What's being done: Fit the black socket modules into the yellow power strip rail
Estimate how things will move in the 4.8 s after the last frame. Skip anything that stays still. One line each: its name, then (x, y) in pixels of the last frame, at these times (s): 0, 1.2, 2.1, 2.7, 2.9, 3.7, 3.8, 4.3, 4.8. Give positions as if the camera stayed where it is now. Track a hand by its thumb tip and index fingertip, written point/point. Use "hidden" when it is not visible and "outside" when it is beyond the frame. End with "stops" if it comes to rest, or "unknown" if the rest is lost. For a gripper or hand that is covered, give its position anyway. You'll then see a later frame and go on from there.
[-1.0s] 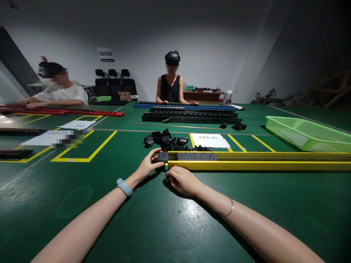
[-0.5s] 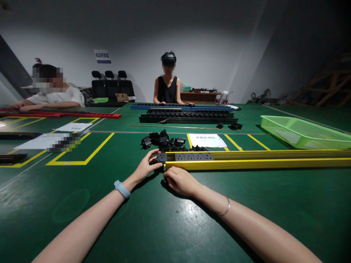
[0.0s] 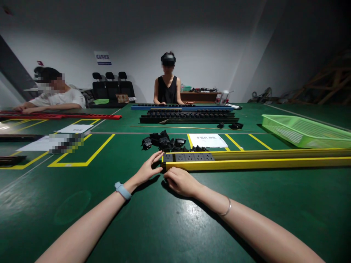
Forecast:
black socket module: (169, 158) (169, 157) (171, 156) (179, 157) stops
row of black socket modules: (195, 157) (195, 157) (195, 157) (204, 156) stops
left hand: (163, 168)/(163, 151) (167, 171)/(164, 150) (166, 170)/(167, 156) (167, 170)/(166, 155) (167, 170)/(166, 155) (145, 155)/(146, 149) (145, 156)/(146, 148) (148, 154)/(148, 147) (149, 154)/(151, 149)
right hand: (168, 181)/(165, 179) (170, 173)/(163, 167) (170, 172)/(161, 159) (169, 169)/(170, 155) (170, 168)/(172, 155) (166, 186)/(160, 184) stops

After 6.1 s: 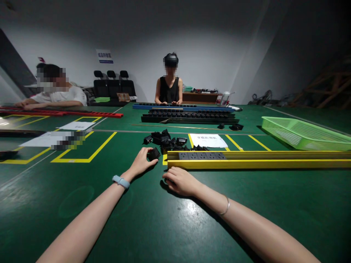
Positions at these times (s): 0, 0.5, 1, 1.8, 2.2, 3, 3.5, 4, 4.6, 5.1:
black socket module: (154, 154) (160, 156) (162, 156) (162, 156) (163, 156) (171, 156) stops
left hand: (157, 159)/(154, 150) (162, 161)/(160, 149) (163, 162)/(160, 148) (163, 162)/(160, 149) (163, 162)/(160, 148) (166, 169)/(164, 147) (166, 170)/(165, 148) (165, 169)/(165, 149) (164, 171)/(167, 150) (168, 169)/(166, 148)
right hand: (167, 183)/(164, 179) (167, 183)/(164, 180) (167, 183)/(164, 180) (167, 182)/(164, 179) (167, 183)/(164, 179) (167, 183)/(164, 179) (166, 183)/(164, 179) (170, 173)/(165, 164) (168, 174)/(163, 162) (171, 172)/(164, 162)

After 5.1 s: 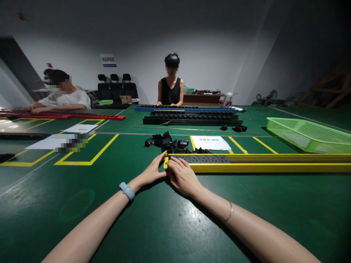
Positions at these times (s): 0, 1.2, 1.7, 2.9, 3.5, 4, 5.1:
black socket module: (186, 159) (192, 159) (197, 159) stops
black socket module: (174, 158) (182, 159) (187, 159) stops
row of black socket modules: (209, 159) (216, 159) (220, 159) stops
left hand: (169, 172)/(167, 151) (174, 170)/(172, 153) (174, 171)/(171, 153) (166, 159)/(170, 156) (168, 161)/(168, 159) (160, 155)/(161, 152) (160, 159)/(156, 158)
right hand: (172, 176)/(166, 165) (178, 171)/(172, 162) (180, 170)/(176, 160) (171, 184)/(167, 183) stops

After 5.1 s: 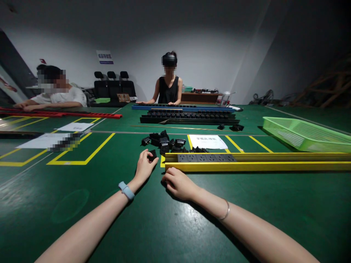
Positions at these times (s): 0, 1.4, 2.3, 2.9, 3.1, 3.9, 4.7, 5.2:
black socket module with white outline: (152, 156) (159, 159) (160, 159) (162, 159) (163, 159) (168, 158) (171, 157) (171, 157)
left hand: (157, 158)/(153, 157) (163, 164)/(161, 150) (163, 165)/(163, 151) (164, 165)/(160, 148) (164, 165)/(160, 148) (165, 166)/(160, 148) (164, 166)/(161, 149) (168, 171)/(165, 150)
right hand: (168, 184)/(163, 183) (168, 184)/(163, 183) (168, 184)/(164, 183) (168, 184)/(163, 183) (167, 184)/(163, 183) (171, 178)/(164, 175) (167, 178)/(161, 164) (169, 175)/(163, 162)

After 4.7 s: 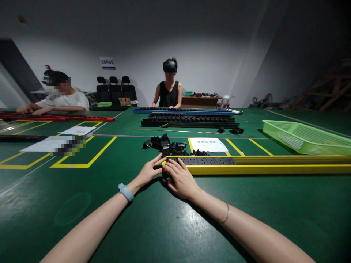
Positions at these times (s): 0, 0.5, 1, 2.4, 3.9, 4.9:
black socket module: (194, 161) (194, 161) (194, 161) (204, 161) stops
black socket module: (184, 160) (184, 160) (184, 160) (195, 161) stops
black socket module with white outline: (172, 160) (173, 160) (174, 161) hidden (185, 161) (185, 161)
row of black socket modules: (217, 161) (217, 161) (217, 161) (226, 160) stops
left hand: (165, 169)/(162, 152) (169, 174)/(166, 153) (170, 172)/(169, 157) (170, 173)/(169, 158) (154, 155)/(160, 159) (161, 163)/(160, 161)
right hand: (168, 180)/(162, 167) (170, 177)/(165, 165) (169, 177)/(165, 164) (170, 170)/(175, 159) (168, 187)/(164, 184) (168, 186)/(165, 185)

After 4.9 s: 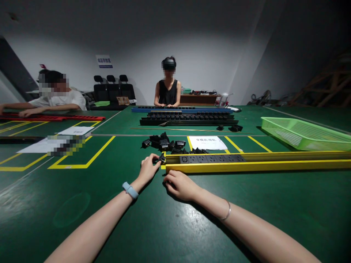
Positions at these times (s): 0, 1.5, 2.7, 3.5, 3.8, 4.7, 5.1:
black socket module with white outline: (159, 160) (160, 160) (161, 160) (163, 161) (167, 160) (171, 158) (172, 159)
left hand: (160, 161)/(160, 159) (165, 163)/(164, 155) (166, 164)/(165, 154) (167, 166)/(166, 153) stops
right hand: (168, 185)/(165, 184) (168, 185)/(165, 184) (168, 185)/(165, 184) (168, 185)/(165, 184) (168, 185)/(165, 184) (171, 177)/(164, 163) (168, 179)/(161, 165)

